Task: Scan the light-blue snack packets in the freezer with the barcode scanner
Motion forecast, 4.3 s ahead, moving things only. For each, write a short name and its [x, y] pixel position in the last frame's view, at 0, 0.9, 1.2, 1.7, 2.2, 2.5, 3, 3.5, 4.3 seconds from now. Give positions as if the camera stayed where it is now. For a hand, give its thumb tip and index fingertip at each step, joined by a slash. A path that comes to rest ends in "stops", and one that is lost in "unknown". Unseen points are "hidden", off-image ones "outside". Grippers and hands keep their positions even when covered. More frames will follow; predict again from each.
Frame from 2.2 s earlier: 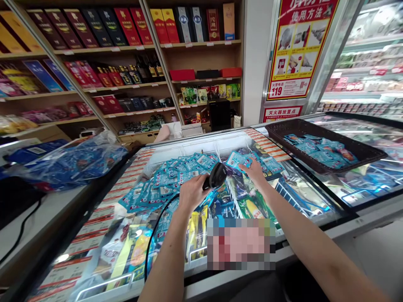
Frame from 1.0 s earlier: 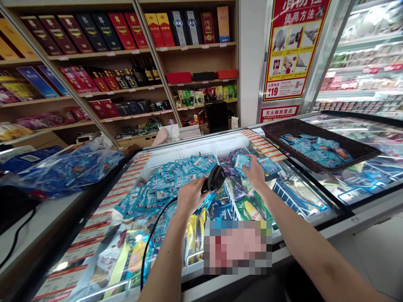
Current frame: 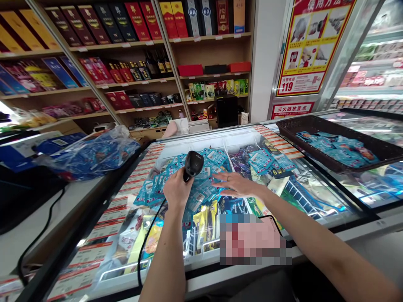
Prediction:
black barcode scanner: [192, 165] [206, 170] [216, 174] [223, 177] [224, 177] [225, 178] [200, 168] [196, 167] [202, 168]
light-blue snack packet: [217, 179] [233, 178] [245, 166] [244, 165] [244, 165] [243, 164] [262, 161] [258, 163] [258, 163]
light-blue snack packet: hidden hidden hidden hidden hidden hidden hidden [216, 172] [231, 171]
left hand: [192, 176]/[186, 169] [203, 180]/[200, 173] [211, 184]/[210, 175] [216, 187]/[217, 177] [216, 187]/[218, 177] [217, 187]/[218, 178] [197, 178]/[193, 171] [195, 178]/[190, 170] [199, 179]/[195, 172]
right hand: [224, 194]/[214, 185] [238, 179]/[234, 169] [249, 165]/[246, 158] [248, 164]/[246, 158] [247, 163]/[246, 158] [247, 164]/[245, 158] [261, 159]/[260, 156] [227, 192]/[219, 185] [235, 177]/[240, 170]

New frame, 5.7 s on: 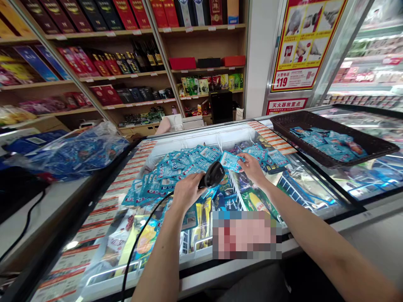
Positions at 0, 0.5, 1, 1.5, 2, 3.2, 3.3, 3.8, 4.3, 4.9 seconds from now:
black barcode scanner: [212, 175] [190, 165] [183, 164] [174, 163] [173, 163] [208, 173] [210, 174] [213, 174] [208, 172] [197, 168]
light-blue snack packet: [231, 162] [250, 155] [252, 155] [252, 155] [252, 155] hidden hidden hidden hidden hidden
light-blue snack packet: hidden hidden hidden [202, 168] [205, 174] [237, 159] [236, 160] [234, 161] [237, 158] [245, 157]
left hand: [204, 187]/[205, 176] [188, 177]/[183, 170] [183, 176]/[177, 168] [175, 174]/[167, 168] [174, 174]/[166, 168] [200, 183]/[201, 174] [202, 184]/[203, 175] [205, 185]/[205, 176] [201, 183]/[200, 174] [194, 178]/[189, 171]
right hand: [238, 161]/[237, 156] [256, 154]/[254, 151] [242, 165]/[243, 165] [215, 177]/[208, 166] [210, 180]/[212, 177] [242, 158]/[245, 154] [241, 159]/[245, 156] [239, 160]/[243, 158] [242, 159]/[245, 154] [246, 160]/[244, 157]

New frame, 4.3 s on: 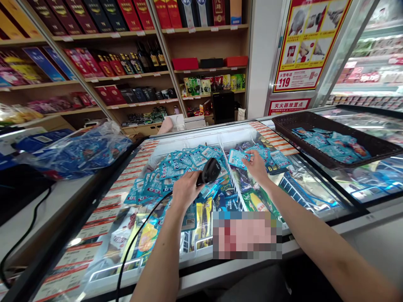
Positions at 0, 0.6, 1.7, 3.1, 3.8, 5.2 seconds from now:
black barcode scanner: [209, 172] [198, 168] [202, 170] [213, 175] [196, 167] [184, 163]
light-blue snack packet: [238, 159] [247, 157] [252, 154] hidden hidden hidden
light-blue snack packet: hidden [218, 170] [220, 174] [231, 162] [245, 160] [245, 159]
left hand: [202, 182]/[202, 174] [195, 178]/[191, 171] [198, 180]/[194, 172] [205, 185]/[206, 176] [192, 178]/[188, 170] [184, 175]/[178, 169]
right hand: [243, 159]/[246, 154] [248, 160]/[245, 157] [228, 176]/[230, 172] [238, 162]/[236, 156] [239, 167]/[238, 160] [224, 169]/[224, 167]

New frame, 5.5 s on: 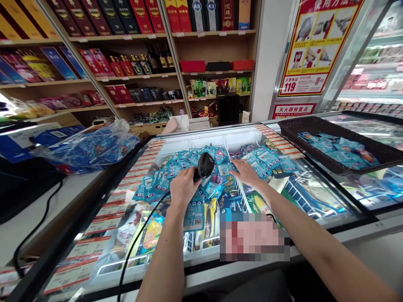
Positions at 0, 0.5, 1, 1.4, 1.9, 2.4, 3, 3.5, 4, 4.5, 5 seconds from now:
black barcode scanner: [204, 166] [214, 170] [218, 174] [219, 174] [210, 168] [190, 164] [179, 166] [190, 169] [200, 174] [208, 176] [210, 177]
light-blue snack packet: [227, 169] [239, 160] [238, 161] [240, 160] [249, 161] [256, 159] [249, 160] [249, 160] hidden hidden hidden
light-blue snack packet: hidden hidden hidden hidden hidden hidden [213, 175] [221, 176] [232, 174] [232, 164] [231, 163]
left hand: [200, 178]/[197, 169] [208, 181]/[207, 171] [212, 184]/[211, 175] [211, 183]/[211, 175] [205, 179]/[203, 170] [187, 175]/[182, 167] [177, 179]/[171, 171] [185, 181]/[182, 172] [193, 185]/[192, 175] [200, 187]/[199, 177] [203, 187]/[203, 178]
right hand: [230, 172]/[231, 160] [243, 161]/[242, 154] [244, 161]/[243, 154] [244, 161]/[241, 153] [250, 161]/[247, 157] [249, 163]/[249, 159] [216, 195]/[205, 185] [223, 180]/[221, 176] [231, 170]/[235, 165] [237, 163]/[241, 161] [236, 165]/[238, 158]

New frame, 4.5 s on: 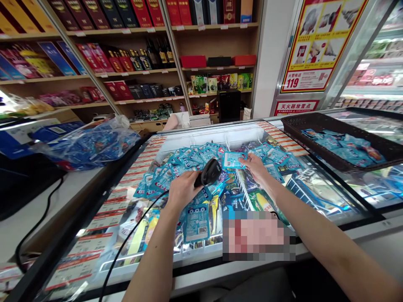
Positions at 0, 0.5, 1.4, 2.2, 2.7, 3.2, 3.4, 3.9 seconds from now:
black barcode scanner: [210, 173] [212, 173] [215, 173] [211, 168] [210, 158] [194, 157] [196, 158] [206, 159]
light-blue snack packet: [234, 160] [234, 159] [234, 160] [239, 160] [250, 158] [245, 155] [245, 155] hidden
light-blue snack packet: hidden hidden hidden hidden hidden [211, 147] [210, 150] [225, 161]
left hand: [202, 183]/[201, 174] [205, 184]/[204, 174] [208, 183]/[208, 174] [204, 179]/[203, 169] [203, 168]/[202, 158] [188, 167]/[187, 159] [189, 168]/[188, 160] [199, 169]/[199, 161]
right hand: [240, 159]/[243, 158] [238, 162]/[241, 154] [238, 161]/[242, 157] [244, 162]/[241, 158] [250, 161]/[249, 156] [212, 152]/[214, 140] [201, 156]/[199, 145] [212, 167]/[215, 158]

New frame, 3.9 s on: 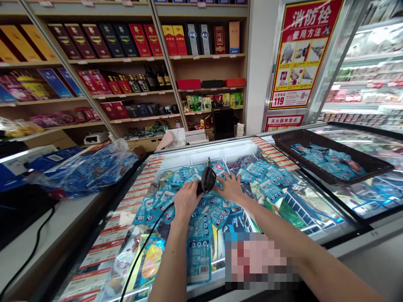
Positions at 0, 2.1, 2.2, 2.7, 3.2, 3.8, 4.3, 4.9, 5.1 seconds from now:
black barcode scanner: [207, 180] [227, 184] [227, 185] [227, 184] [225, 184] [223, 184] stops
light-blue snack packet: [225, 180] [249, 168] [248, 168] [245, 170] [257, 166] [259, 170] [264, 167] [269, 168] [269, 168]
left hand: [202, 191]/[201, 182] [219, 194]/[220, 185] [220, 194]/[220, 185] [220, 194]/[220, 186] [217, 194]/[217, 185] stops
right hand: [214, 187]/[215, 178] [254, 171]/[257, 171] [253, 171]/[259, 172] [250, 174]/[257, 175] [261, 170]/[266, 162] [253, 178]/[249, 174] [260, 174]/[256, 169] [238, 186]/[242, 171] [241, 180]/[244, 173]

